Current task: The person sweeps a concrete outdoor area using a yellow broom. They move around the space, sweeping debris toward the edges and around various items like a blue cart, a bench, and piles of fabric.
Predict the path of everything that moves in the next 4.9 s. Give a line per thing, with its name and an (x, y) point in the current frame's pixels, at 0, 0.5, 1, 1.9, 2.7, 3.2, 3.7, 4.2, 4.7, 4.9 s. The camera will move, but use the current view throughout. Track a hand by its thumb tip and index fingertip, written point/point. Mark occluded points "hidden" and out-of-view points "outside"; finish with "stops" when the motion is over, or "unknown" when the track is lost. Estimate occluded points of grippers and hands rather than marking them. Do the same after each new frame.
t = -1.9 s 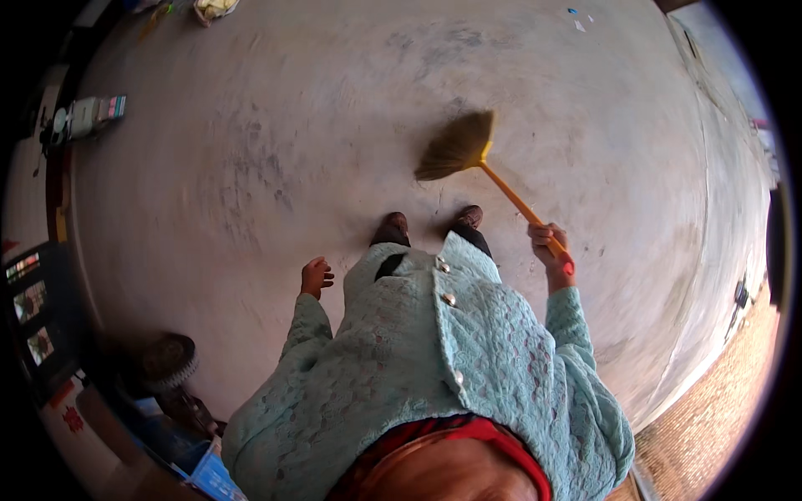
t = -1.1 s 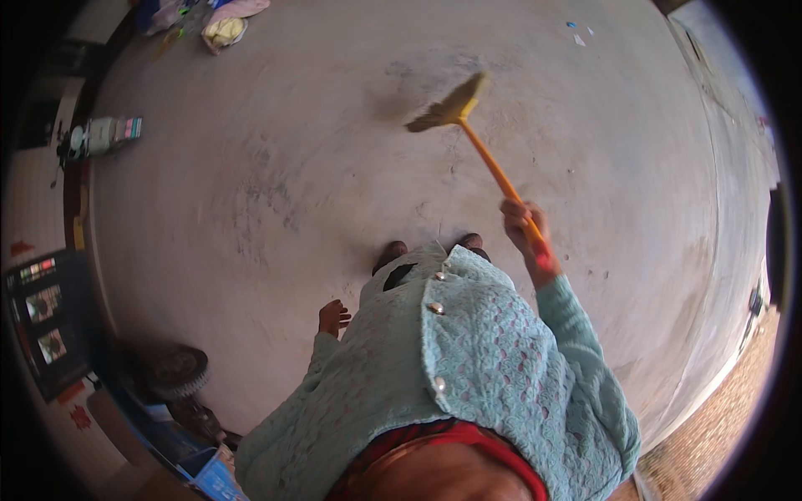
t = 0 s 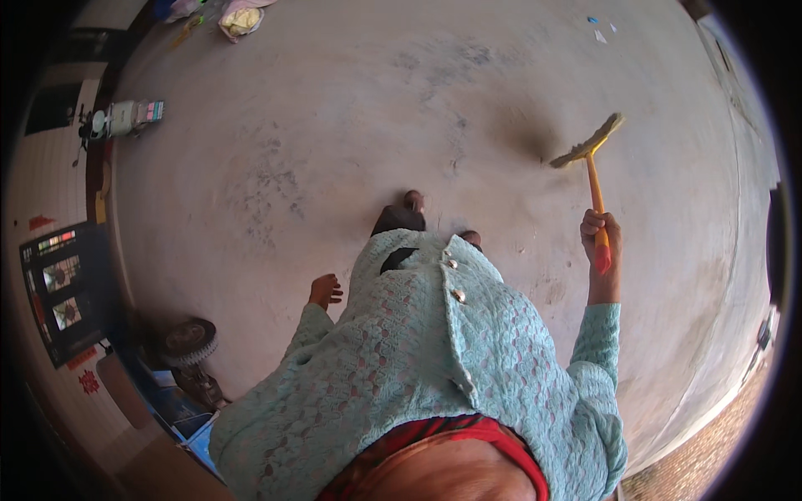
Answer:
yellow broom with orange handle: (593, 174) (428, 35) (449, 49) (598, 52) (613, 77) (640, 52) outside (624, 41) (671, 42) (655, 9)
left hand: (336, 278)/(336, 274) (360, 226)/(362, 225) (353, 238)/(349, 243) (361, 173)/(363, 174) (370, 150)/(372, 151) (371, 159)/(371, 159) (448, 71)/(448, 75) (477, 65)/(469, 70) (485, 51)/(477, 56) (500, 44)/(495, 50)
right hand: (599, 213)/(599, 212) (483, 77)/(478, 75) (497, 71)/(492, 71) (612, 111)/(610, 105) (631, 120)/(626, 119) (636, 85)/(635, 83) (591, 26)/(591, 27) (662, 83)/(659, 82) (688, 69)/(685, 69) (685, 46)/(681, 45)

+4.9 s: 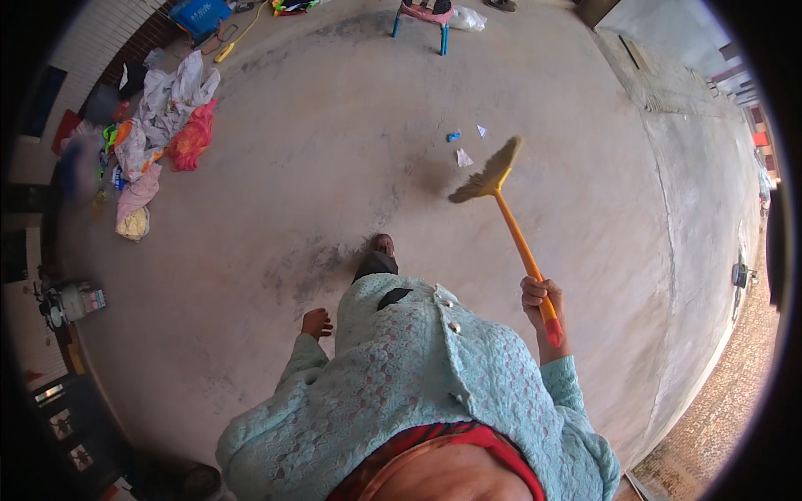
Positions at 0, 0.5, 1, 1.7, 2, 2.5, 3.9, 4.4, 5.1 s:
yellow broom with orange handle: (506, 212) (412, 156) (476, 174) (483, 119) (429, 104) (434, 120) (439, 70) (523, 156) (497, 114)
larger white paper scrap: (464, 158) (464, 158) (470, 160) (526, 190) stops
left hand: (325, 312)/(326, 309) (320, 278)/(321, 276) (342, 244)/(342, 243) (458, 158)/(458, 169) (395, 167)/(399, 165) (448, 175)/(445, 175) (437, 112)/(435, 112) (488, 194)/(491, 190) (450, 149)/(454, 157)
right hand: (540, 283)/(536, 279) (466, 211)/(464, 211) (523, 208)/(519, 207) (450, 156)/(439, 164) (451, 167)/(440, 165) (516, 281)/(513, 279) (522, 313)/(519, 310) (531, 243)/(518, 247) (504, 146)/(501, 148)

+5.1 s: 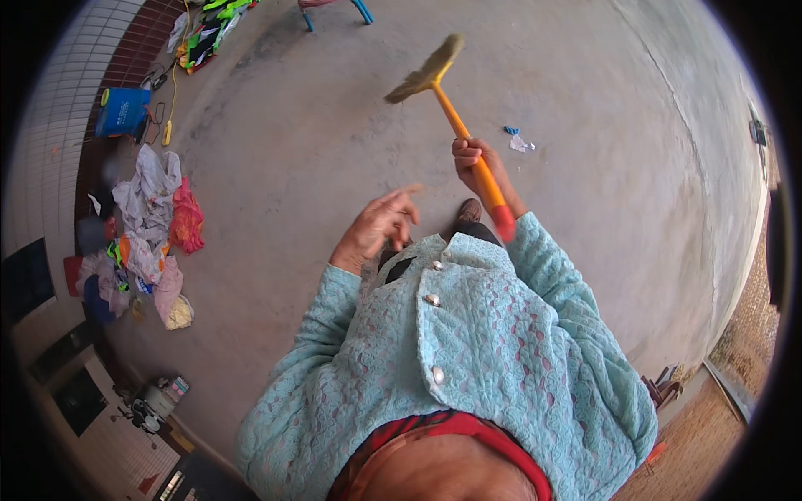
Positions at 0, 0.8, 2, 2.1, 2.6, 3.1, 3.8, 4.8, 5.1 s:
yellow broom with orange handle: (446, 105) (572, 165) (552, 48) (546, 31) outside outside outside outside outside
left hand: (405, 201)/(416, 191) (389, 214)/(388, 210) (369, 148)/(372, 149) (366, 116)/(367, 118) (381, 83)/(378, 89) (413, 110)/(415, 118) (382, 68)/(380, 76) (430, 74)/(428, 85) (411, 56)/(405, 64)
right hand: (468, 142)/(466, 144) (587, 193)/(585, 193) (580, 70)/(576, 71) (575, 58)/(571, 58) (531, 3)/(526, 3) outside outside outside outside

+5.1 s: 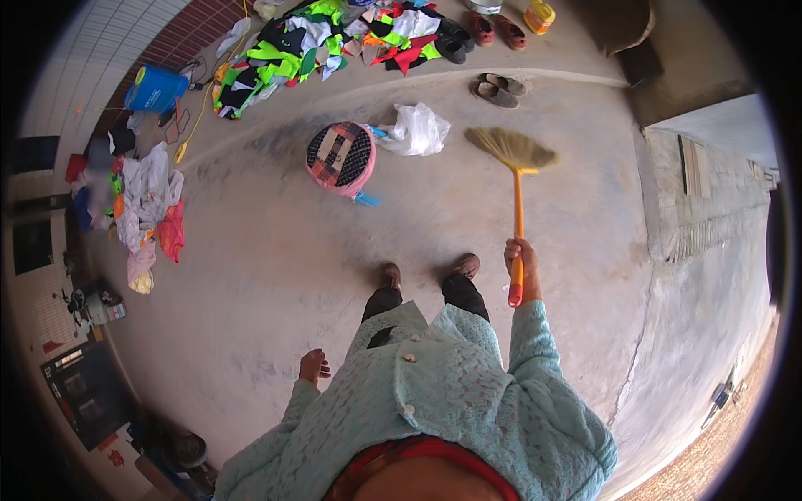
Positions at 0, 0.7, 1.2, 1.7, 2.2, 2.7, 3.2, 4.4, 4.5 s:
yellow broom with orange handle: (518, 189) (561, 196) (552, 198) (625, 179) (611, 117) (638, 189) (639, 104) (652, 139) (652, 139)
left hand: (324, 355)/(323, 347) (341, 288)/(340, 281) (343, 306)/(343, 309) (402, 204)/(402, 203) (404, 196)/(401, 194) (439, 174)/(432, 176) (405, 215)/(400, 210) (468, 149)/(462, 150) (469, 148)/(463, 148)
right hand: (518, 237)/(519, 240) (564, 260)/(561, 253) (571, 240)/(563, 236) (634, 228)/(630, 222) (621, 159)/(614, 156) (636, 231)/(635, 227) (639, 140)/(635, 138) (646, 178)/(643, 176) (647, 179)/(645, 176)

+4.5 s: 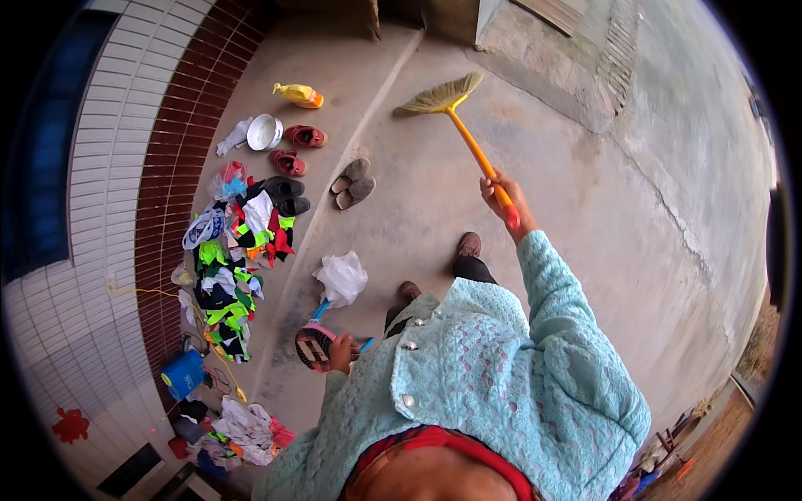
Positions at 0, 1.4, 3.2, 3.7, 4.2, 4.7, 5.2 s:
yellow broom with orange handle: (461, 128) (512, 83) (595, 311) (541, 309) (618, 189) (644, 251) (616, 255)
left hand: (351, 337)/(352, 333) (346, 225)/(347, 222) (397, 177)/(398, 174) (394, 167)/(395, 164) (338, 199)/(338, 197) (386, 179)/(386, 175) (403, 171)/(402, 167)
right hand: (494, 179)/(491, 173) (532, 135)/(533, 126) (534, 372)/(544, 363) (542, 314)/(540, 318) (633, 197)/(633, 197) (604, 294)/(604, 293) (605, 277)/(604, 276)

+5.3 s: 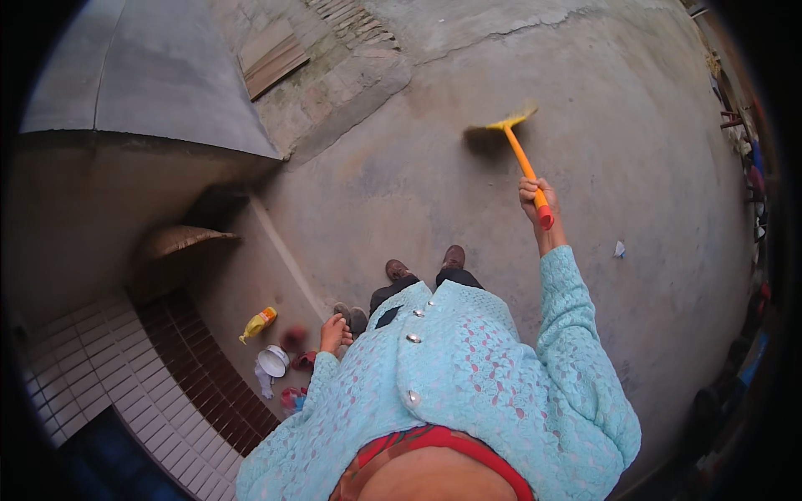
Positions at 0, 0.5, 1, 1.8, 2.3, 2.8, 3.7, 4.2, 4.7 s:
yellow broom with orange handle: (515, 144) (572, 180) (597, 292) (603, 169) (651, 152) (675, 274) (652, 198) (678, 218) (665, 265)
small blue wrapper: hidden hidden hidden (634, 249) (634, 249) (634, 249) (636, 169) (640, 149) (640, 149)
left hand: (343, 319)/(342, 313) (341, 309)/(340, 304) (366, 258)/(367, 255) (385, 244)/(385, 240) (515, 124)/(511, 121) unknown
right hand: (531, 182)/(530, 182) (574, 243)/(577, 241) (589, 318)/(589, 320) (595, 199)/(595, 201) (650, 241)/(645, 222) (652, 292)/(653, 292) (644, 233)/(642, 232) (649, 277)/(652, 267) (648, 274)/(647, 275)

